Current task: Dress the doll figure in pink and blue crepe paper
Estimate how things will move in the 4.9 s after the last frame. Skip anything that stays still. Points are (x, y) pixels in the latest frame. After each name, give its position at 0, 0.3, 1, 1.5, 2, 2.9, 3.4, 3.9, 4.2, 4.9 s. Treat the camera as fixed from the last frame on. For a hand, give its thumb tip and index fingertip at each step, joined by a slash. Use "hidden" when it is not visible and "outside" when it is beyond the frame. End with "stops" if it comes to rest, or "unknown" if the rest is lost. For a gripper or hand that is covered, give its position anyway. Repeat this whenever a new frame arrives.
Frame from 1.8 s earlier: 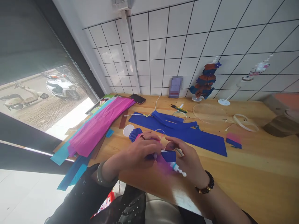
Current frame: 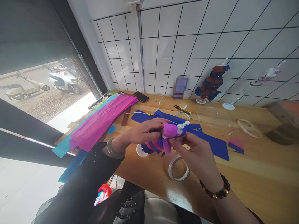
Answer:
doll figure in pink and blue crepe paper: (161, 139) (160, 138) (155, 133) (153, 134) (151, 140) (152, 145) (162, 151) (161, 153) (160, 154) (157, 157)
roll of white double-sided tape: (179, 168) (179, 168) (179, 168) (179, 168) (179, 168) (179, 168) (172, 135) (173, 150) (173, 158) (170, 160)
left hand: (161, 136)/(170, 136) (161, 133)/(168, 129) (165, 131)/(165, 124) (162, 129)/(166, 125) (161, 133)/(163, 129) (165, 140)/(168, 134) (165, 158)/(171, 155) (163, 164)/(170, 161) (163, 164)/(169, 162) (160, 167)/(161, 166)
right hand: (171, 139)/(176, 146) (169, 136)/(176, 144) (165, 134)/(168, 137) (169, 133)/(167, 128) (164, 135)/(167, 139) (165, 136)/(165, 134) (181, 148)/(185, 148) (180, 164)/(180, 155) (176, 164)/(171, 152) (172, 166)/(166, 161)

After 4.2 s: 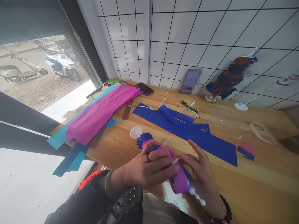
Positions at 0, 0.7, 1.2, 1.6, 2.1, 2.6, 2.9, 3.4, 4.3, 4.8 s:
doll figure in pink and blue crepe paper: (164, 157) (162, 161) (160, 164) (161, 168) (161, 168) (165, 164) (165, 165) (164, 166) (165, 172) (160, 174)
roll of white double-sided tape: (184, 168) (181, 171) hidden hidden hidden hidden (178, 151) (176, 154) (175, 155) (168, 159)
left hand: (169, 170)/(176, 169) (165, 173)/(167, 173) (164, 176)/(173, 155) (171, 166)/(170, 165) (171, 164)/(164, 163) (172, 164)/(176, 159) (174, 182)/(177, 167) (172, 178)/(174, 166) (172, 190)/(174, 171) (174, 160)/(184, 163)
right hand: (181, 168)/(179, 157) (177, 172)/(173, 167) (176, 175)/(170, 169) (177, 171)/(175, 153) (178, 170)/(175, 153) (179, 176)/(177, 167) (177, 174)/(177, 166) (181, 177)/(177, 168) (181, 186)/(176, 177) (177, 190)/(171, 181)

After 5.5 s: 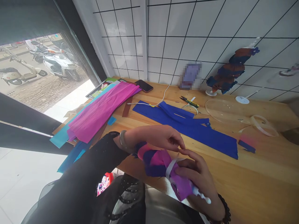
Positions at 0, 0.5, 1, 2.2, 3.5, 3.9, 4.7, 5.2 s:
doll figure in pink and blue crepe paper: (162, 164) (161, 162) (163, 164) (160, 165) (160, 163) (166, 152) (163, 132) (167, 131)
left hand: (178, 152)/(182, 154) (175, 156)/(174, 155) (174, 159)/(167, 157) (170, 162)/(172, 162) (167, 154)/(166, 155) (151, 148)/(153, 151) (163, 186)/(152, 184) (170, 139)/(176, 117)
right hand: (177, 167)/(179, 152) (177, 177)/(173, 170) (179, 179)/(175, 171) (177, 176)/(169, 172) (176, 180)/(173, 171) (178, 161)/(180, 154) (175, 139)/(180, 136) (173, 137)/(178, 129)

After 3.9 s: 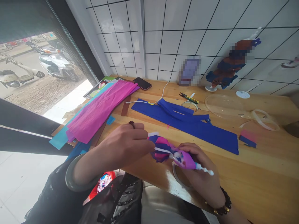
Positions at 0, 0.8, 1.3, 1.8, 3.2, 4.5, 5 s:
doll figure in pink and blue crepe paper: (166, 151) (162, 130) (166, 129) (164, 128) (154, 124) (163, 120) (162, 119)
left hand: (150, 147)/(152, 150) (163, 184)/(152, 183) (170, 137)/(175, 115) (166, 131)/(176, 114) (160, 118)/(166, 99) (167, 130)/(172, 118) (173, 129)/(171, 119)
right hand: (178, 159)/(179, 152) (175, 137)/(180, 134) (172, 135)/(177, 127) (172, 134)/(178, 131) (170, 123)/(176, 106) (177, 123)/(180, 108) (176, 124)/(179, 108)

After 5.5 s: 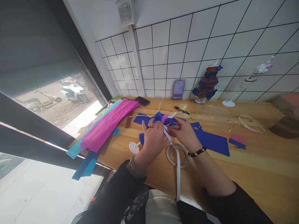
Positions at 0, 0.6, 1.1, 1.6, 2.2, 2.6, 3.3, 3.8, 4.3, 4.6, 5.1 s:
doll figure in pink and blue crepe paper: (155, 129) (155, 128) (154, 128) (153, 126) (151, 125) (143, 122) (145, 136) (145, 139) (145, 140) (146, 141) (153, 139)
roll of white double-sided tape: (178, 155) (178, 155) (178, 155) (178, 155) (178, 155) (178, 155) (167, 153) (170, 152) (177, 160) (170, 158) (173, 157)
left hand: (163, 132)/(164, 126) (163, 130)/(164, 128) (161, 129)/(163, 125) (159, 127)/(161, 123) (156, 126)/(156, 121) (150, 123)/(152, 119) (151, 131)/(150, 125) (153, 133)/(150, 129) (153, 134)/(150, 131) (153, 135)/(152, 131) (158, 133)/(160, 130)
right hand: (168, 130)/(172, 117) (168, 129)/(171, 118) (167, 130)/(170, 119) (165, 131)/(169, 122) (168, 129)/(172, 122) (169, 131)/(171, 127) (160, 134)/(157, 137) (158, 134)/(159, 140) (154, 132)/(160, 140) (154, 131)/(159, 138) (160, 131)/(163, 138)

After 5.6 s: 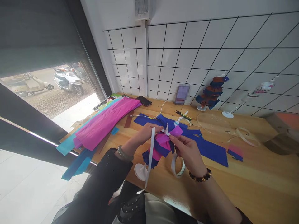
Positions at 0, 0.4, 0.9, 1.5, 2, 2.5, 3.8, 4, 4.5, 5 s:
doll figure in pink and blue crepe paper: (160, 144) (160, 143) (160, 143) (163, 144) (157, 148) (153, 146) (147, 144) (146, 142) (142, 141) (140, 136)
roll of white double-sided tape: (178, 164) (178, 163) (179, 165) (182, 167) (182, 169) (182, 171) (171, 159) stops
left hand: (166, 128)/(160, 137) (167, 127)/(161, 135) (167, 128)/(165, 132) (162, 140)/(168, 140) (168, 138)/(163, 120) (164, 137)/(161, 119) (159, 133)/(157, 121) (158, 133)/(158, 120) (155, 133)/(156, 121) (153, 129)/(154, 116)
right hand: (169, 135)/(174, 145) (169, 134)/(170, 143) (169, 133)/(170, 142) (171, 136)/(170, 144) (167, 139)/(169, 149) (171, 140)/(169, 137) (182, 160)/(184, 169) (183, 161)/(177, 161) (215, 148)/(212, 149) (189, 119)/(190, 116)

